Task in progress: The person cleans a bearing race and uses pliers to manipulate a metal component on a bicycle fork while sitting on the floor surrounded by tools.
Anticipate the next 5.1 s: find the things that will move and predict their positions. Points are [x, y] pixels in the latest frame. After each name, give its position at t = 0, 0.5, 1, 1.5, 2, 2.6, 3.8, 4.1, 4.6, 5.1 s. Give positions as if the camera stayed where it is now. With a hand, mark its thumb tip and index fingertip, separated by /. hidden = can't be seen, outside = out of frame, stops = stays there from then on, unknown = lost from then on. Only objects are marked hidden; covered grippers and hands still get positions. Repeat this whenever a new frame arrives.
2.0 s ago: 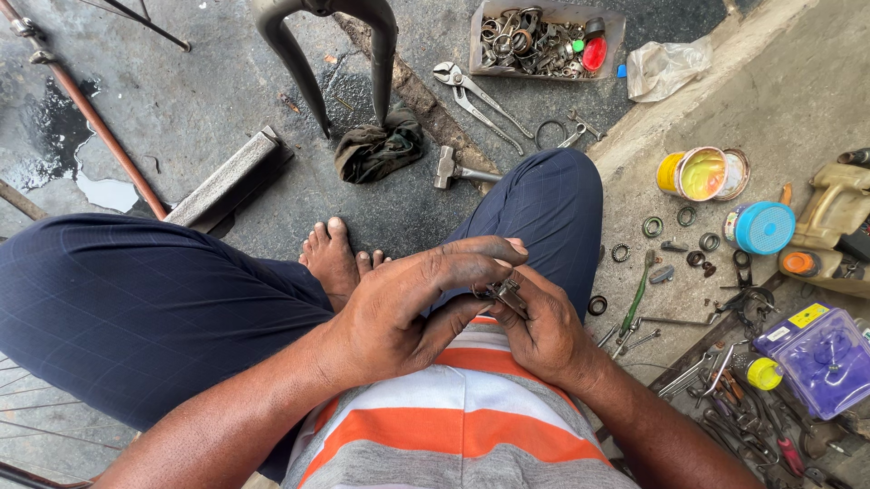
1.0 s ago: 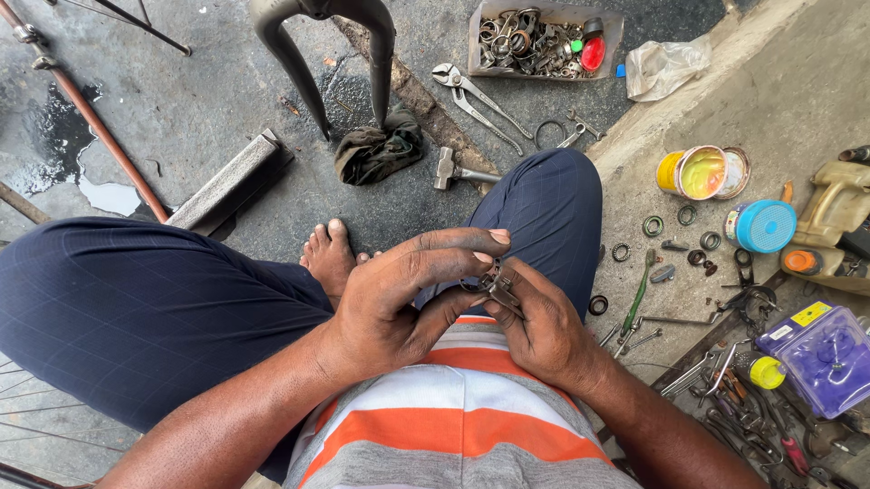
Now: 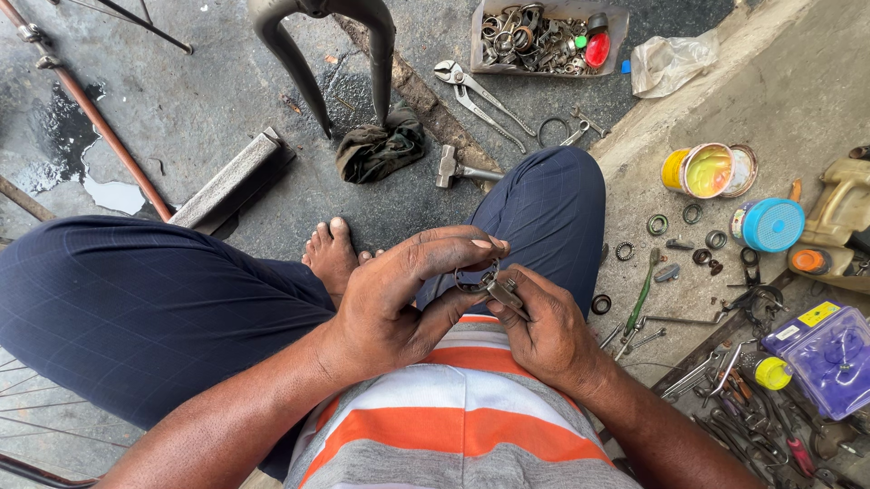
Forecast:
right hand: [489, 301]/[489, 284] [490, 300]/[486, 270] [500, 298]/[494, 259] [502, 299]/[496, 270] [505, 297]/[496, 262] [499, 297]/[505, 280] [500, 299]/[498, 271] [491, 301]/[496, 278] [494, 301]/[497, 272] [491, 302]/[498, 282]

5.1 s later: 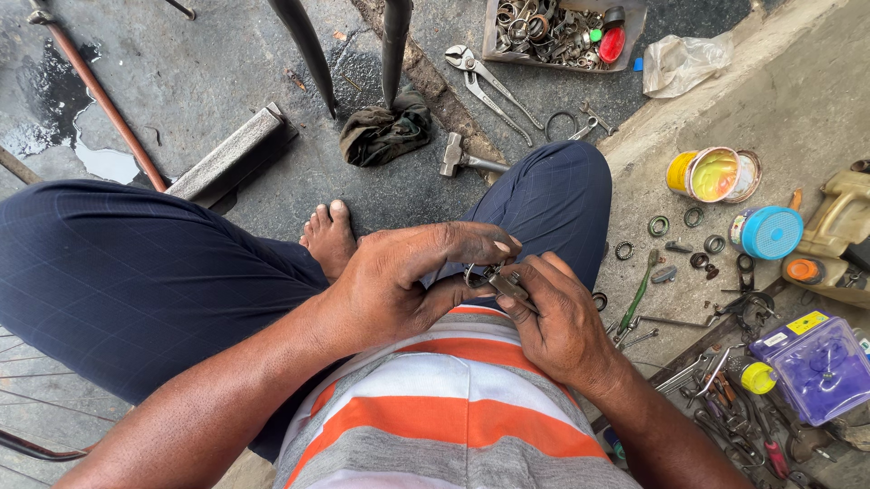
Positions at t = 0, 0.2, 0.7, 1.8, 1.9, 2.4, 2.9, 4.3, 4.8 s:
ball bearing retainer ring: [480, 274] [486, 276] [489, 273] hidden hidden [513, 270] [507, 270] [523, 283] [524, 286]
grey slip-joint pliers: [511, 287] [512, 289] [515, 292] [555, 228] [561, 221] [587, 274] [579, 269] [542, 257] [541, 258]
left hand: [481, 294]/[496, 251] [488, 296]/[495, 253] [488, 300]/[500, 254] [503, 282]/[522, 244] [505, 288]/[526, 243] [504, 286]/[505, 253] [493, 262]/[503, 246] [499, 280]/[509, 269] [499, 284]/[508, 273]
right hand: [496, 297]/[503, 277] [492, 299]/[501, 277] [491, 298]/[498, 275] [515, 263]/[508, 254] [516, 255]/[510, 245] [516, 255]/[528, 247] [513, 255]/[520, 242] [514, 252]/[546, 234] [494, 270]/[539, 241]

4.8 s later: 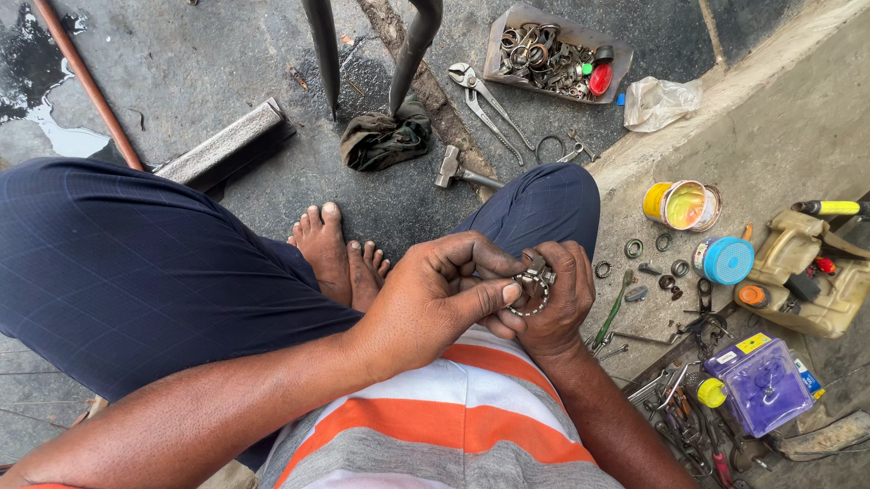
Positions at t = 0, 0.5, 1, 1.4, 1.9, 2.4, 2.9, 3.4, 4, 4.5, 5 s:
ball bearing retainer ring: [526, 293] [520, 282] [508, 299] [504, 305] [500, 309] [495, 313] [492, 294] [485, 272] [475, 238] [463, 225] [474, 246]
grey slip-joint pliers: [538, 269] [539, 260] [539, 274] [537, 280] [534, 282] [531, 288] [532, 280] [547, 242] [551, 233] [543, 244] [527, 213]
left hand: [510, 290]/[516, 280] [505, 278]/[509, 265] [500, 271]/[505, 280] [499, 282]/[504, 288] [496, 281]/[498, 289] [496, 285]/[491, 294] [489, 267]/[487, 273] [484, 247]/[478, 237] [468, 230]/[475, 234] [460, 213]/[464, 224] [471, 225]/[467, 248]
right hand: [495, 277]/[537, 253] [513, 256]/[546, 208] [529, 251]/[548, 216] [525, 255]/[542, 223] [526, 254]/[537, 224] [526, 259]/[533, 232] [524, 257]/[533, 226] [509, 263]/[502, 268] [522, 261]/[509, 233] [523, 271]/[525, 227] [499, 247]/[497, 235]

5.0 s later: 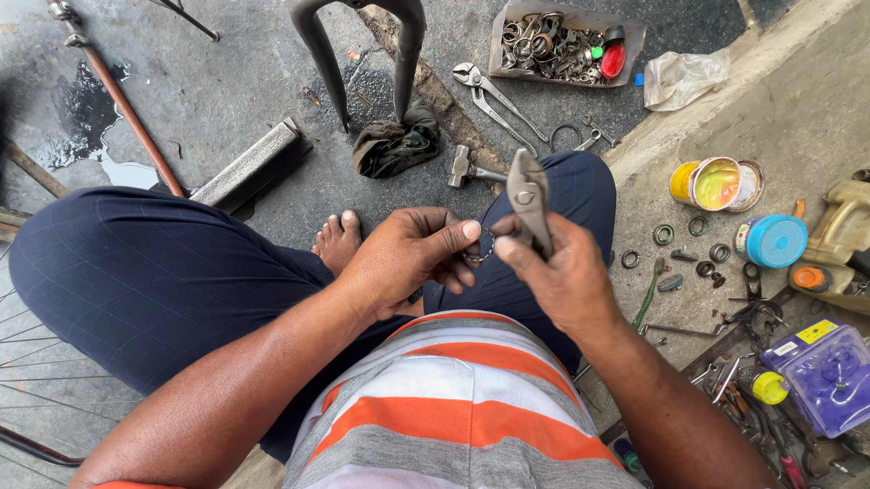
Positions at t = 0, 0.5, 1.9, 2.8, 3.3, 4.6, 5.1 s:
ball bearing retainer ring: [477, 246] [476, 235] [481, 250] [487, 252] [482, 251] [476, 266] [472, 270]
grey slip-joint pliers: [530, 208] [546, 240] [520, 250] [526, 252] [522, 253] [515, 264] [513, 268]
left hand: [470, 225]/[471, 248] [460, 219]/[469, 235] [473, 241]/[466, 258] [479, 242]/[468, 261] [477, 240]/[466, 257] [477, 246]/[475, 262] [473, 257]/[459, 272]
right hand: [503, 245]/[503, 233] [530, 266]/[525, 226] [538, 258]/[529, 229] [542, 262]/[529, 236] [539, 262]/[538, 241] [524, 277]/[509, 249] [529, 280]/[520, 252]

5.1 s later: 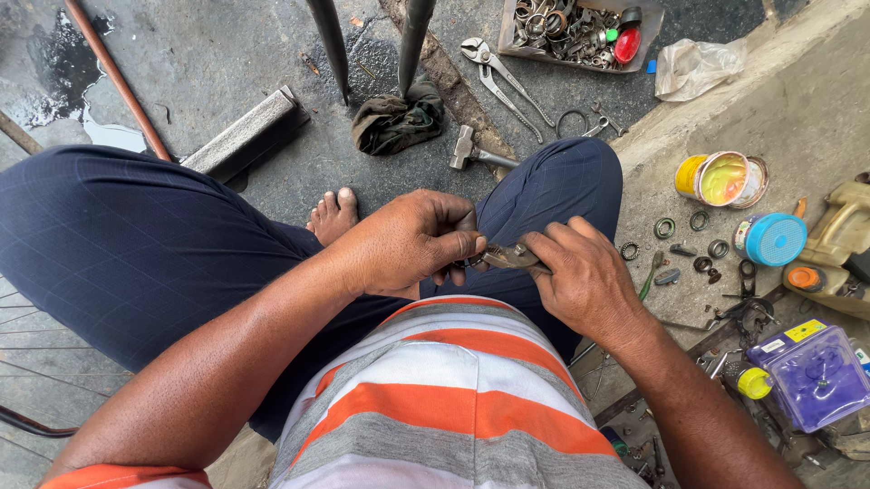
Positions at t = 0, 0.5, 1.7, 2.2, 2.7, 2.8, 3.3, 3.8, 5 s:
ball bearing retainer ring: [478, 257] [473, 256] [457, 264] [458, 264] [470, 236] [467, 234] [464, 243] [465, 247] [459, 256]
left hand: [483, 243]/[466, 257] [482, 236]/[472, 253] [480, 242]/[479, 254] [474, 245]/[460, 260] [474, 214]/[471, 227] [468, 211]/[469, 223] [470, 220]/[468, 235] [473, 225]/[466, 239] [473, 233]/[462, 246]
right hand: [535, 269]/[528, 241] [532, 270]/[523, 241] [523, 274]/[514, 243] [524, 277]/[523, 248] [524, 266]/[529, 243] [520, 263]/[526, 242] [515, 265]/[516, 238] [523, 265]/[527, 249] [515, 272]/[515, 248]

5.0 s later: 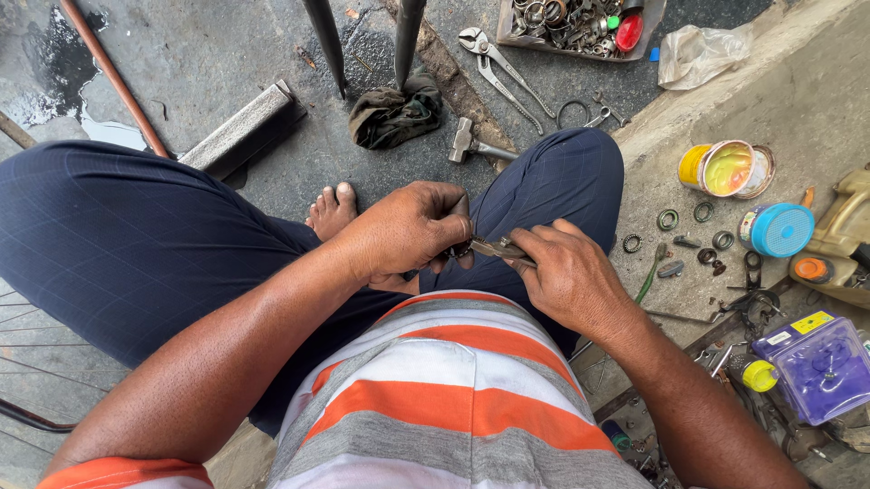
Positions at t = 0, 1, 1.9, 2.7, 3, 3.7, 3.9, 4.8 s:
ball bearing retainer ring: [459, 249] [465, 225] [470, 227] [475, 228] [475, 228] [477, 233] [475, 233] [469, 237]
left hand: [473, 225]/[461, 239] [466, 210]/[468, 219] [470, 206]/[474, 220] [476, 220]/[464, 231] [476, 219]/[464, 230] [479, 224]/[470, 236] [476, 225]/[467, 232] [478, 217]/[474, 227]
right hand: [517, 265]/[516, 240] [523, 253]/[524, 225] [525, 250]/[524, 221] [534, 255]/[535, 223] [531, 256]/[534, 223] [529, 256]/[528, 220] [530, 256]/[528, 220] [510, 260]/[500, 218]

